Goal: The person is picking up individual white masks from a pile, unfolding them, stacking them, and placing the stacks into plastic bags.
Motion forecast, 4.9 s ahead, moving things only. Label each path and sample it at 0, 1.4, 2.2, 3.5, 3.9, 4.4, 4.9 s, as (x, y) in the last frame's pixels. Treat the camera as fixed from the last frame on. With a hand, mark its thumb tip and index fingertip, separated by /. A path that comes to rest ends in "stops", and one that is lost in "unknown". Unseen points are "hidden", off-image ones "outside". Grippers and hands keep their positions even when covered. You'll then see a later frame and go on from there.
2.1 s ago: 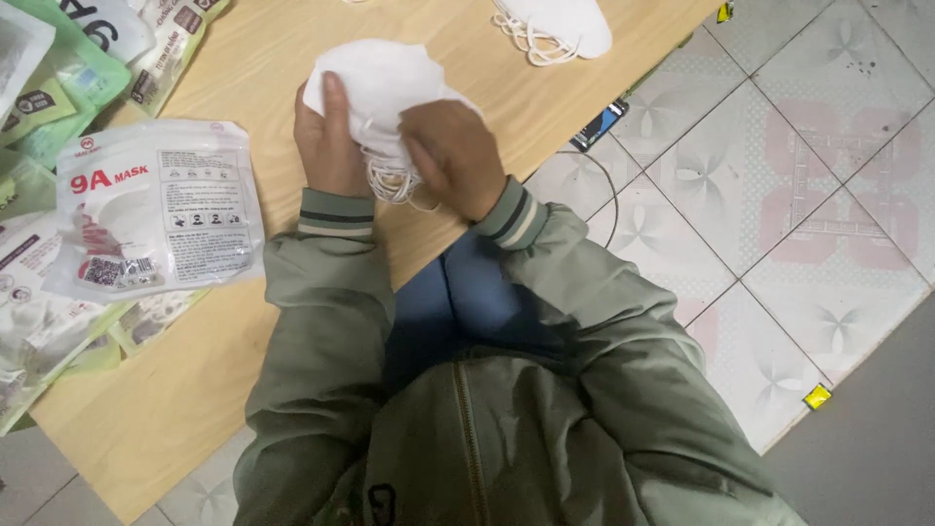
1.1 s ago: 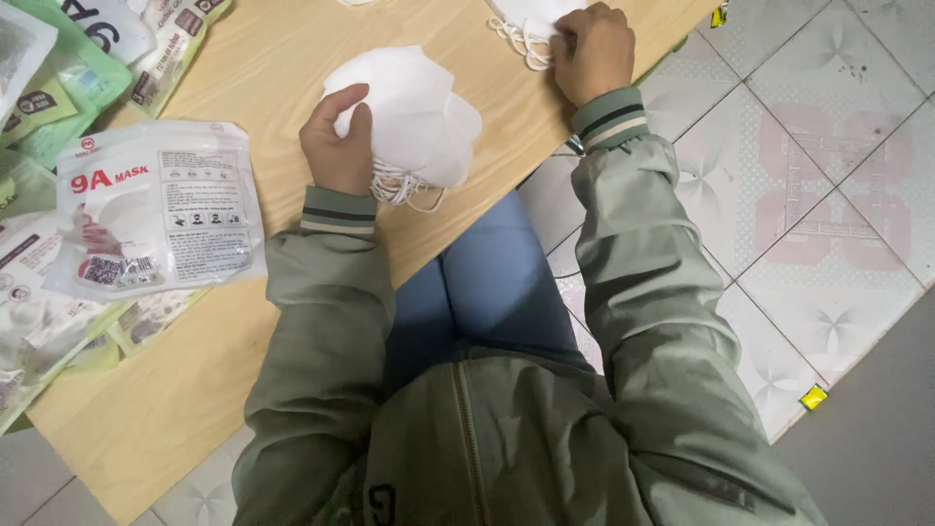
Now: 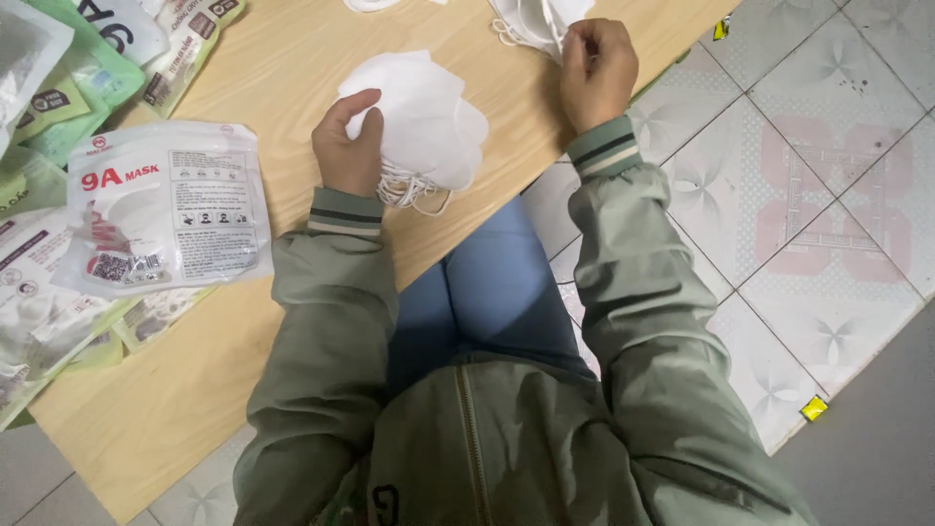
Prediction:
stack of white masks: (418, 131) (418, 131) (418, 131) (418, 131) (418, 131) (433, 130) (474, 57)
stack of white masks: hidden hidden hidden hidden hidden (361, 71) (314, 84)
white folded mask: (548, 20) (526, 72) (419, 116) hidden hidden hidden hidden
white folded mask: hidden hidden (543, 16) (416, 100) (407, 111) hidden hidden
white folded mask: hidden hidden hidden (541, 16) (425, 63) (358, 67) (311, 80)
left hand: (372, 110)/(377, 92) (358, 97)/(375, 98) (375, 109)/(382, 91) (379, 107)/(374, 106) (370, 107)/(365, 118) (337, 88)/(313, 62) (278, 97)/(246, 102)
right hand: (578, 34)/(572, 37) (579, 52)/(580, 44) (571, 50)/(566, 39) (565, 50)/(563, 45) (481, 125)/(471, 101) (418, 186)/(433, 133) (475, 123)/(447, 88)

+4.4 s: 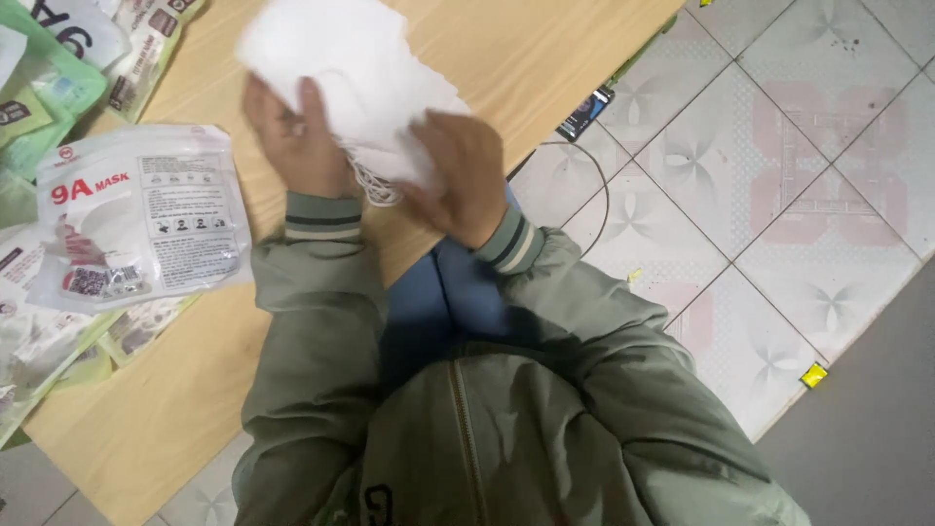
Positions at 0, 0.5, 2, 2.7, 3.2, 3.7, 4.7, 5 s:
stack of white masks: (402, 124) (445, 43) (489, 29) stops
stack of white masks: (324, 66) (282, 82) (372, 122) (389, 136) stops
white folded mask: (324, 61) (278, 77) hidden hidden hidden hidden hidden hidden
white folded mask: hidden hidden hidden (490, 29) (490, 35) (391, 73) hidden hidden
left hand: (303, 85)/(276, 59) (242, 98)/(213, 105) (335, 114)/(284, 64) (339, 99)/(345, 86) (342, 99)/(345, 84) (300, 72)/(353, 89) (353, 101)/(343, 86) (356, 112)/(361, 84)
right hand: (394, 183)/(405, 126) (452, 113)/(421, 78) (490, 90)/(501, 57) (496, 92)/(506, 62) (514, 88)/(518, 74) (461, 133)/(443, 116) (474, 102)/(469, 94) (512, 73)/(512, 55)

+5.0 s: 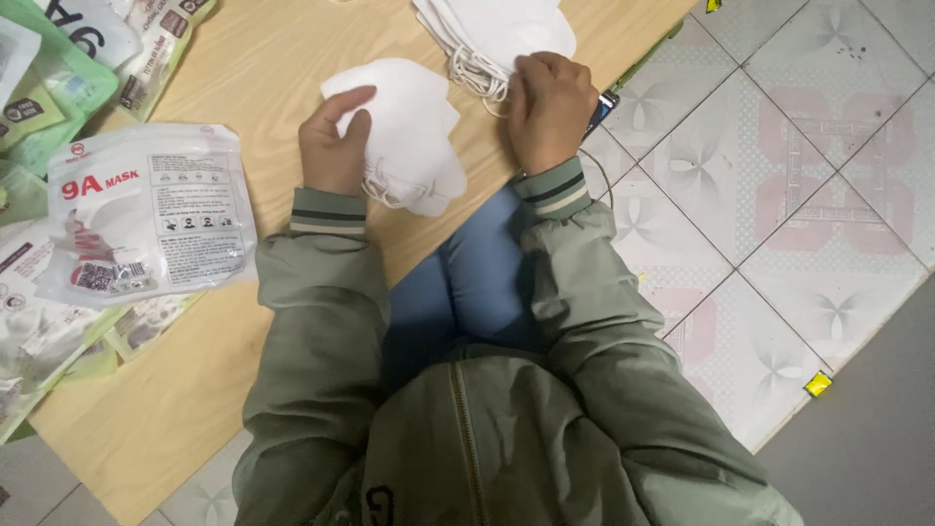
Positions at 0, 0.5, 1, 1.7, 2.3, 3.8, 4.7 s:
white folded mask: (500, 32) (430, 62) (392, 118) (399, 126) hidden hidden hidden
white folded mask: hidden hidden (501, 31) (484, 37) (395, 126) (395, 126) hidden
white folded mask: hidden hidden hidden hidden (505, 27) (467, 41) (385, 128)
left hand: (362, 114)/(368, 86) (332, 81)/(371, 95) (352, 115)/(327, 69) (346, 89)/(363, 90) (351, 114)/(309, 64) (354, 114)/(359, 89) (345, 108)/(319, 75)
right hand: (517, 78)/(517, 59) (463, 132)/(452, 117) (515, 83)/(524, 50) (495, 96)/(486, 92) (521, 85)/(529, 52) (491, 72)/(515, 6) (506, 72)/(556, 27)

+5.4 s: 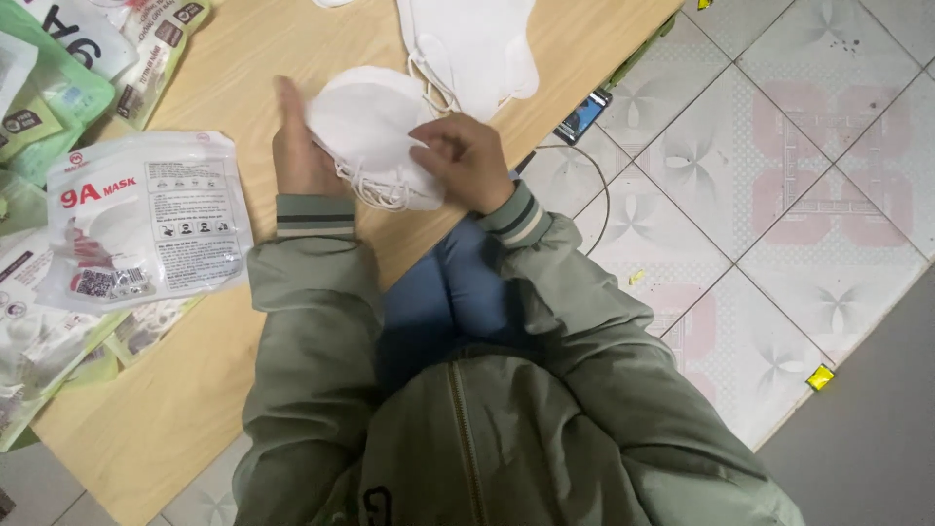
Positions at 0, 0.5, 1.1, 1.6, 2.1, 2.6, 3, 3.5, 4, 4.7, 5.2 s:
white folded mask: (467, 44) (467, 44) (463, 43) (479, 37) (378, 138) (383, 140) (383, 140) (383, 140) hidden hidden hidden
white folded mask: hidden hidden hidden hidden (461, 36) (456, 38) (457, 42) (453, 44) (384, 137) stops
left hand: (287, 88)/(312, 116) (327, 119)/(326, 93) (334, 117)/(340, 101) (334, 115)/(339, 99) (338, 109)/(338, 99) (332, 113)/(327, 92) (334, 119)/(343, 101) (334, 118)/(343, 101) (305, 88)/(337, 109) (331, 119)/(323, 93) (334, 116)/(341, 104)
right hand: (415, 146)/(415, 129) (481, 91)/(498, 63) (485, 51)/(537, 4) (507, 47)/(539, 8) (412, 141)/(419, 95) (475, 75)/(514, 28) (488, 61)/(484, 54) (479, 68)/(499, 31) (424, 145)/(415, 115) (459, 78)/(478, 34) (452, 70)/(464, 21)

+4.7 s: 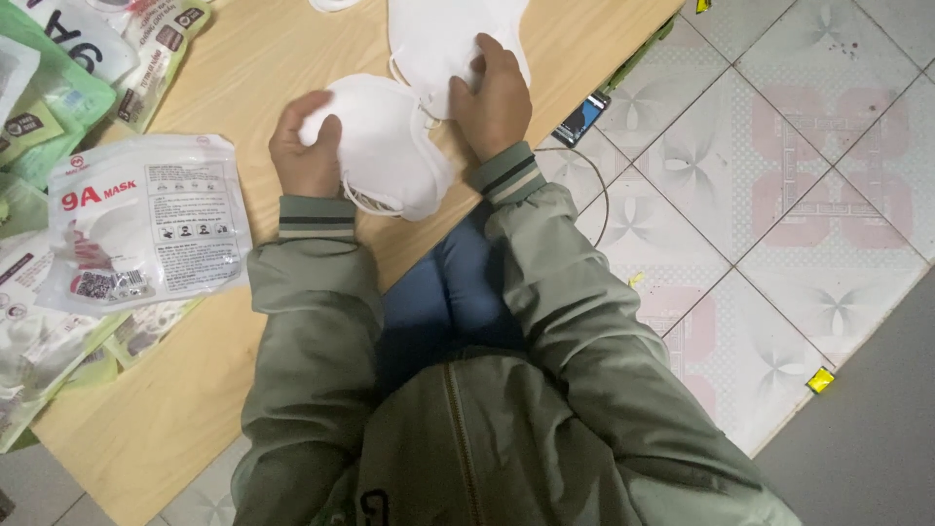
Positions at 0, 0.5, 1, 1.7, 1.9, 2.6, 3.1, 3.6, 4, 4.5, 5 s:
white folded mask: (446, 47) (438, 45) (449, 45) (439, 45) (438, 40) (383, 105) (373, 122) (364, 113) (386, 101) (329, 93) (382, 130)
left hand: (333, 122)/(325, 97) (335, 120)/(342, 108) (335, 121)/(342, 108) (337, 119)/(343, 107) (336, 120)/(342, 107) (319, 92)/(337, 119) (342, 104)/(325, 78) (297, 105)/(286, 97) (312, 98)/(297, 66) (317, 103)/(309, 71) (352, 125)/(314, 76)
right hand: (460, 82)/(478, 38) (453, 74)/(464, 25) (485, 47)/(484, 22) (467, 68)/(477, 18) (466, 47)/(485, 1) (438, 123)/(441, 117) (427, 137)/(426, 130) (422, 116)/(432, 118) (433, 98)/(446, 109) (438, 94)/(434, 89) (471, 76)/(478, 62)

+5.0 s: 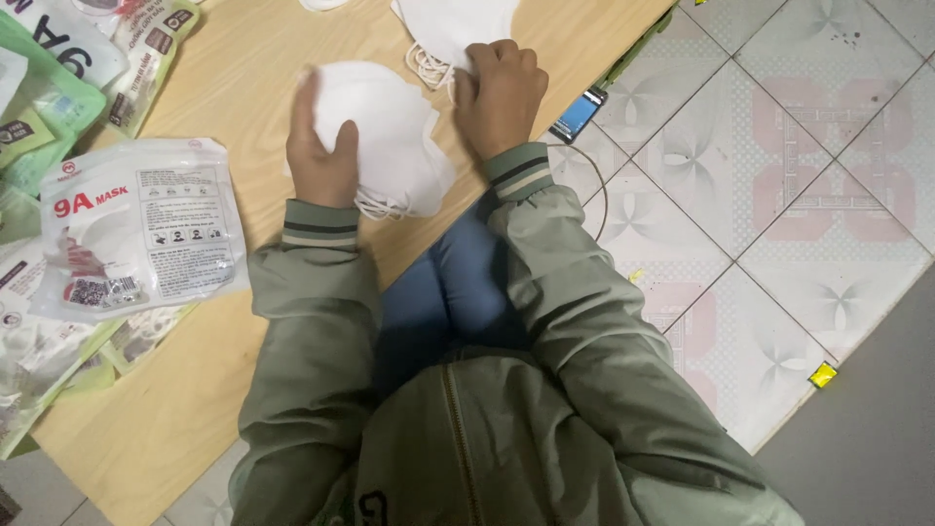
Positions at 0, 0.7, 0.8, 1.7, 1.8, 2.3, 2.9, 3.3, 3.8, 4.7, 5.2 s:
white folded mask: (456, 26) (463, 23) (465, 22) (377, 133) (377, 133) (377, 133) (377, 133) hidden hidden hidden hidden
white folded mask: hidden hidden hidden (468, 21) (468, 21) (481, 27) (478, 43) (426, 95) (381, 139) stops
left hand: (343, 124)/(304, 75) (343, 120)/(342, 96) (343, 119)/(343, 96) (333, 125)/(263, 74) (333, 127)/(280, 73) (338, 123)/(346, 101) (342, 123)/(351, 102) (289, 87)/(347, 101) (343, 116)/(348, 105) (344, 122)/(343, 105) (336, 116)/(340, 103)
right hand: (464, 71)/(471, 58) (480, 69)/(466, 69) (488, 65)/(479, 60) (467, 82)/(473, 61) (469, 78)/(475, 64) (455, 81)/(474, 88) (518, 41)/(542, 2) (488, 71)/(500, 56) (446, 81)/(448, 58) (490, 28)/(505, 21) (497, 24)/(511, 18)

